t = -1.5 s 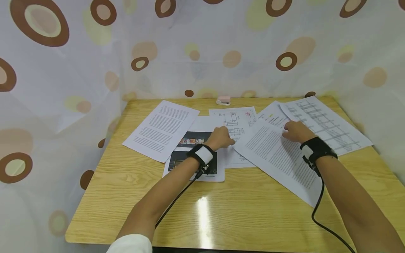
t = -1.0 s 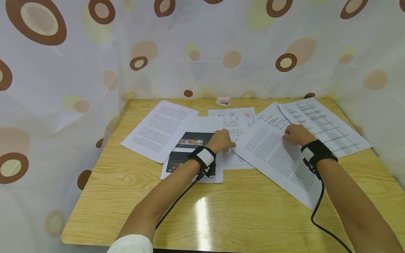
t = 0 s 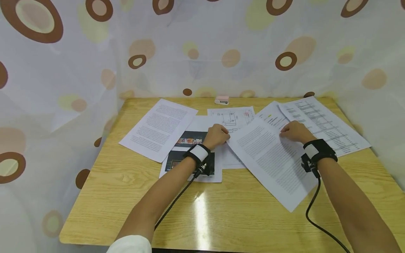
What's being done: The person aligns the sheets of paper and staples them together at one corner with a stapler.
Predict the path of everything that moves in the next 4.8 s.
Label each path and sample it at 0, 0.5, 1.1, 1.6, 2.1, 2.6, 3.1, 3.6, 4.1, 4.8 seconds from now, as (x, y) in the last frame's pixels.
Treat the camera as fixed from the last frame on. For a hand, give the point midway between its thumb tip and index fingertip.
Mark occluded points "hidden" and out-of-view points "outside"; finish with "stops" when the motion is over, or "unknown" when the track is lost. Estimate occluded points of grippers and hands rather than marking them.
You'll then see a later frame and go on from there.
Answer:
sheet of paper with printed paragraphs: (274, 159) (267, 151) (256, 149) (248, 149) (243, 158) (245, 166) (249, 175) (253, 182) (251, 181) (248, 179)
left hand: (232, 135) (234, 136) (227, 136) (223, 130) (220, 135) (221, 143) (224, 150) (228, 155) (228, 154) (214, 144)
right hand: (283, 135) (281, 130) (276, 133) (271, 138) (270, 150) (272, 156) (274, 163) (280, 168) (278, 169) (265, 150)

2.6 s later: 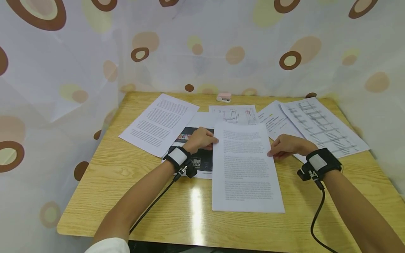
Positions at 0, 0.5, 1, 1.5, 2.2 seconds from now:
sheet of paper with printed paragraphs: (245, 164) (248, 173) (252, 180) (251, 179) (247, 178)
left hand: (222, 140) (225, 148) (229, 154) (229, 153) (215, 141)
right hand: (272, 155) (274, 162) (280, 168) (278, 168) (266, 149)

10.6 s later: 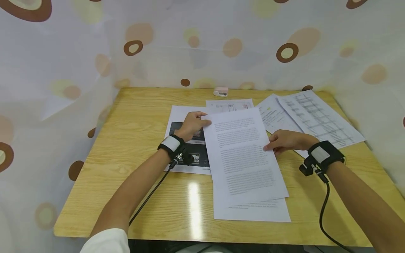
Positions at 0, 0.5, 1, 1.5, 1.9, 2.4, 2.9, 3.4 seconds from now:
sheet of paper with printed paragraphs: (244, 154) (248, 164) (247, 168) stops
left hand: (215, 119) (223, 123) (224, 126) (227, 128) (229, 128) (228, 127) (223, 124) (217, 121)
right hand: (266, 150) (272, 162) (274, 163) (278, 166) stops

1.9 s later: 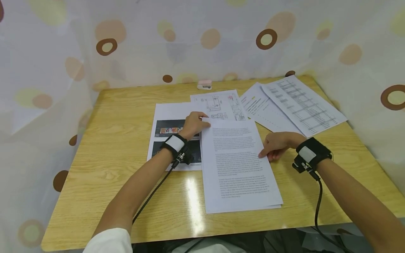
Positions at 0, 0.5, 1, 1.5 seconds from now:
left hand: (214, 122) (214, 121) (208, 119) (202, 116)

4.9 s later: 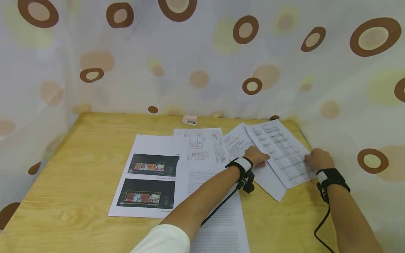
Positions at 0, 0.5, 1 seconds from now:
left hand: (269, 158) (268, 154) (257, 153)
right hand: (310, 158) (313, 158) (303, 163)

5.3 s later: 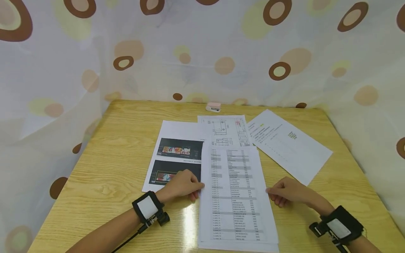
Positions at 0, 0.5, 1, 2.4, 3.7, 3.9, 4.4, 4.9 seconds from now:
sheet of paper with printed table: (236, 193) (239, 205) stops
sheet of paper with yellow highlights: (288, 144) (288, 144) (288, 144) (286, 147) (296, 157) (299, 162) (298, 162) (285, 164)
left hand: (206, 187) (225, 164) (261, 165) (275, 158) (273, 158) (273, 161) (269, 158) (257, 158)
right hand: (272, 193) (296, 162) (305, 153) (312, 140) unknown

